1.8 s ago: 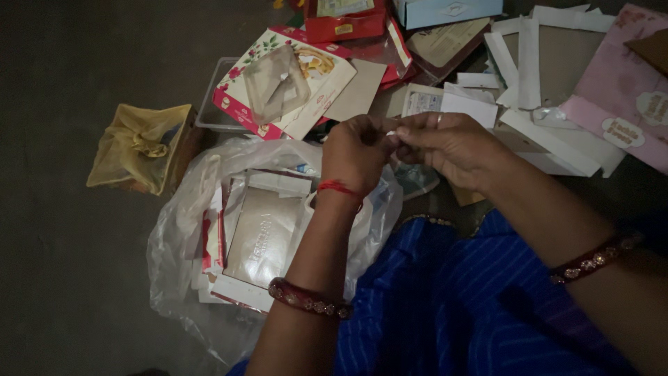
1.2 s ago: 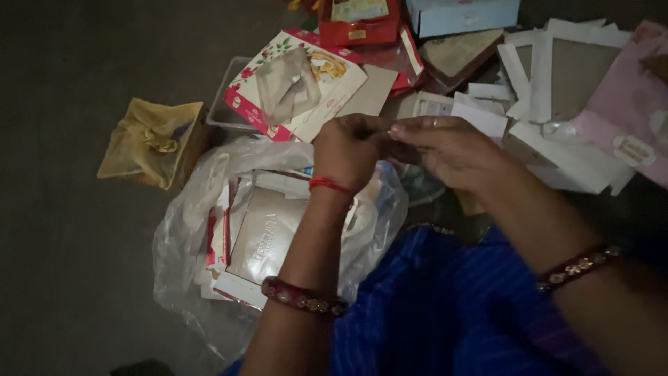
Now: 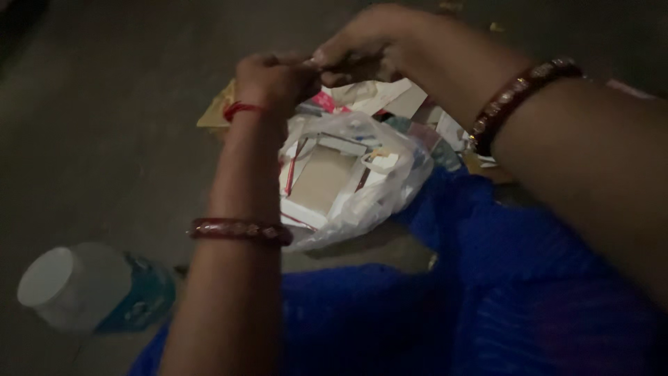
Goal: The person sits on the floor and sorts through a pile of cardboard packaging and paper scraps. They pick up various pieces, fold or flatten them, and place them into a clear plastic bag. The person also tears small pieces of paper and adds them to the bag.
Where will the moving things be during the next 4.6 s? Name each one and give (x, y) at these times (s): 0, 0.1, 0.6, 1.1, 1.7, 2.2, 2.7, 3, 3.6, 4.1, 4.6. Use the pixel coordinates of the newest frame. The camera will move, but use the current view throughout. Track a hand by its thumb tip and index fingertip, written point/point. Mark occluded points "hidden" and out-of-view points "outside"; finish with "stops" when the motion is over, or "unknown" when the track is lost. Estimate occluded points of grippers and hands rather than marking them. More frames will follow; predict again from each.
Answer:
small crumpled white paper scrap: (312, 62) (297, 72) (311, 75) (367, 92) (351, 107) (358, 142) (364, 131) stops
folded white paper sheet: (507, 115) (507, 115) (507, 115) (507, 115) (507, 115) (507, 115) (507, 115) (507, 115) (507, 115) (507, 115) (492, 120)
left hand: (312, 64)/(310, 61) (297, 67)/(294, 64) (308, 77)/(311, 76) (363, 89)/(364, 90) (346, 104)/(347, 110) (353, 139)/(353, 140) (352, 130)/(358, 122) (354, 116)/(363, 106) (445, 83)/(451, 74) (495, 119)/(496, 114) (480, 128)/(463, 120)
right hand: (313, 58)/(315, 63) (299, 64)/(300, 72) (314, 57)/(314, 63) (372, 89)/(371, 94) (357, 111)/(353, 112) (367, 145)/(357, 139) (372, 130)/(364, 122) (379, 114)/(371, 109) (465, 78)/(455, 74) (531, 100)/(523, 104) (528, 131)/(521, 131)

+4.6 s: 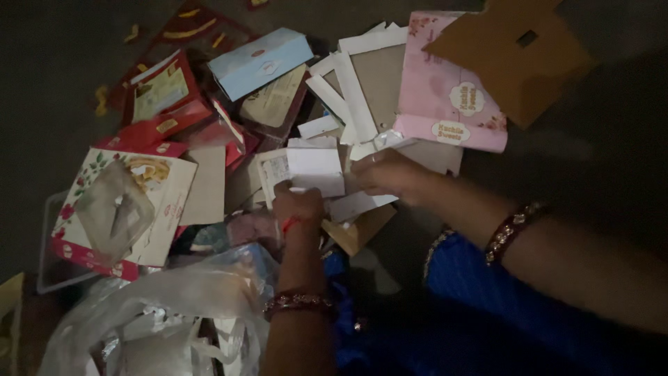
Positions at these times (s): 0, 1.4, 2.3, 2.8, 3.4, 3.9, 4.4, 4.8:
folded white paper sheet: (316, 172) outside outside outside outside outside outside outside
left hand: (309, 191)/(287, 183) outside outside outside outside outside outside outside
right hand: (358, 178)/(352, 173) (183, 373)/(173, 355) outside/(205, 365) outside (207, 375)/outside outside outside outside

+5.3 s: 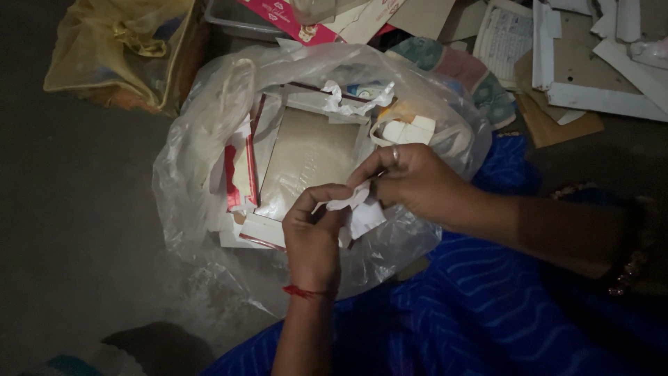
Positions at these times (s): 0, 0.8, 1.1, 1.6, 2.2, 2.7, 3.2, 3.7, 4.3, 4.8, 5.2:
folded white paper sheet: (358, 206) (358, 196) (354, 198) (348, 195) (351, 198) (358, 190) (366, 193) (356, 190) stops
left hand: (345, 205)/(346, 195) (337, 195)/(339, 173) (356, 204)/(343, 179) (358, 203)/(344, 179) (349, 201)/(343, 183) (353, 198)/(355, 184) (376, 212)/(358, 170) (362, 199)/(351, 173) (355, 201)/(350, 179) (353, 198)/(356, 180) (350, 189)/(350, 179)
right hand: (368, 191)/(356, 184) (364, 186)/(359, 169) (363, 189)/(355, 165) (362, 187)/(353, 176) (360, 170)/(356, 179) (368, 185)/(360, 167) (362, 192)/(358, 151) (362, 189)/(354, 167) (362, 196)/(349, 175) (365, 195)/(364, 180) (362, 191)/(355, 180)

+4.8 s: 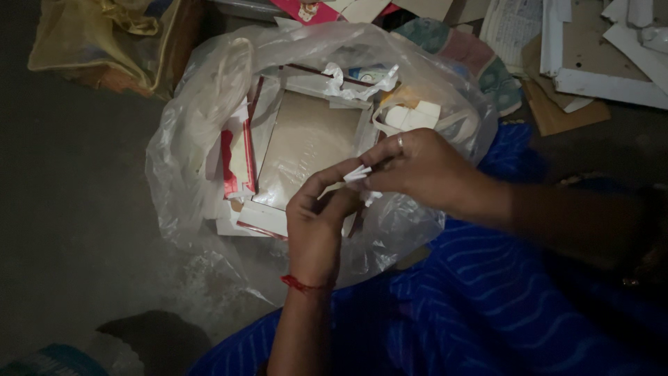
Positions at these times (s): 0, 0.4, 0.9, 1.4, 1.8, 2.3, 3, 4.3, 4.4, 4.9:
folded white paper sheet: (359, 178) (358, 176) (360, 178) (356, 176) (360, 168) (365, 167) (358, 166) (358, 154) (360, 153) (358, 146)
left hand: (355, 187)/(357, 168) (352, 177)/(351, 166) (364, 183)/(359, 172) (364, 184)/(357, 165) (363, 178)/(354, 162) (364, 177)/(354, 164) (356, 175)/(347, 165) (354, 174)/(337, 148) (355, 174)/(336, 147) (347, 168)/(333, 140)
right hand: (367, 183)/(365, 167) (364, 179)/(356, 167) (372, 173)/(357, 168) (371, 171)/(361, 165) (365, 177)/(362, 162) (367, 169)/(366, 167) (362, 175)/(354, 156) (361, 171)/(353, 139) (362, 170)/(355, 138) (361, 167)/(355, 130)

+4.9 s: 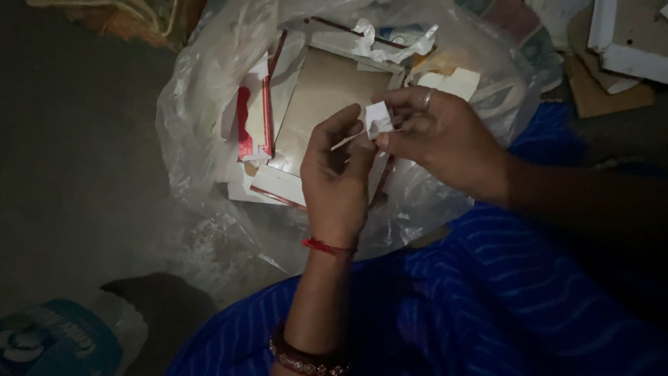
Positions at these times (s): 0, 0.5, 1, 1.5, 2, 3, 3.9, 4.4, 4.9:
folded white paper sheet: (378, 120) (362, 116) (362, 124) (362, 132) stops
tiny thin paper sliver: hidden hidden hidden hidden hidden (648, 11) outside outside (431, 14)
left hand: (368, 140)/(353, 111) (365, 139)/(346, 95) (379, 126)/(358, 81) (479, 62)/(474, 2) outside outside outside outside (420, 17)/outside
right hand: (384, 140)/(377, 101) (383, 129)/(377, 79) (390, 116)/(380, 65) (486, 49)/outside outside (648, 30)/(642, 17) outside outside (453, 27)/(442, 6)

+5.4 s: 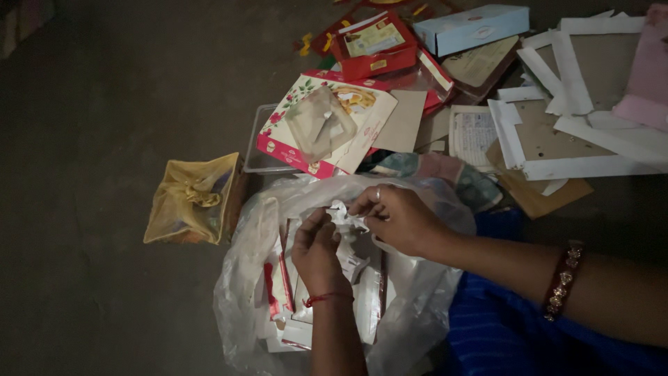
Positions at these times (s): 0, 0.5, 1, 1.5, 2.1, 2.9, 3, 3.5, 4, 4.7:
left hand: (328, 226)/(321, 212) (352, 216)/(347, 206) (339, 221)/(334, 211) (339, 219)/(334, 207) (379, 194)/(375, 185) (507, 150)/(507, 140) (520, 152)/(520, 141) (520, 163)/(518, 153) (507, 174)/(506, 164) (471, 169)/(466, 162)
right hand: (365, 222)/(356, 213) (366, 220)/(355, 213) (367, 220)/(356, 212) (367, 219)/(351, 210) (396, 198)/(381, 190) (535, 148)/(526, 138) (553, 151)/(544, 140) (569, 167)/(543, 156) (573, 158)/(549, 143) (481, 158)/(474, 152)

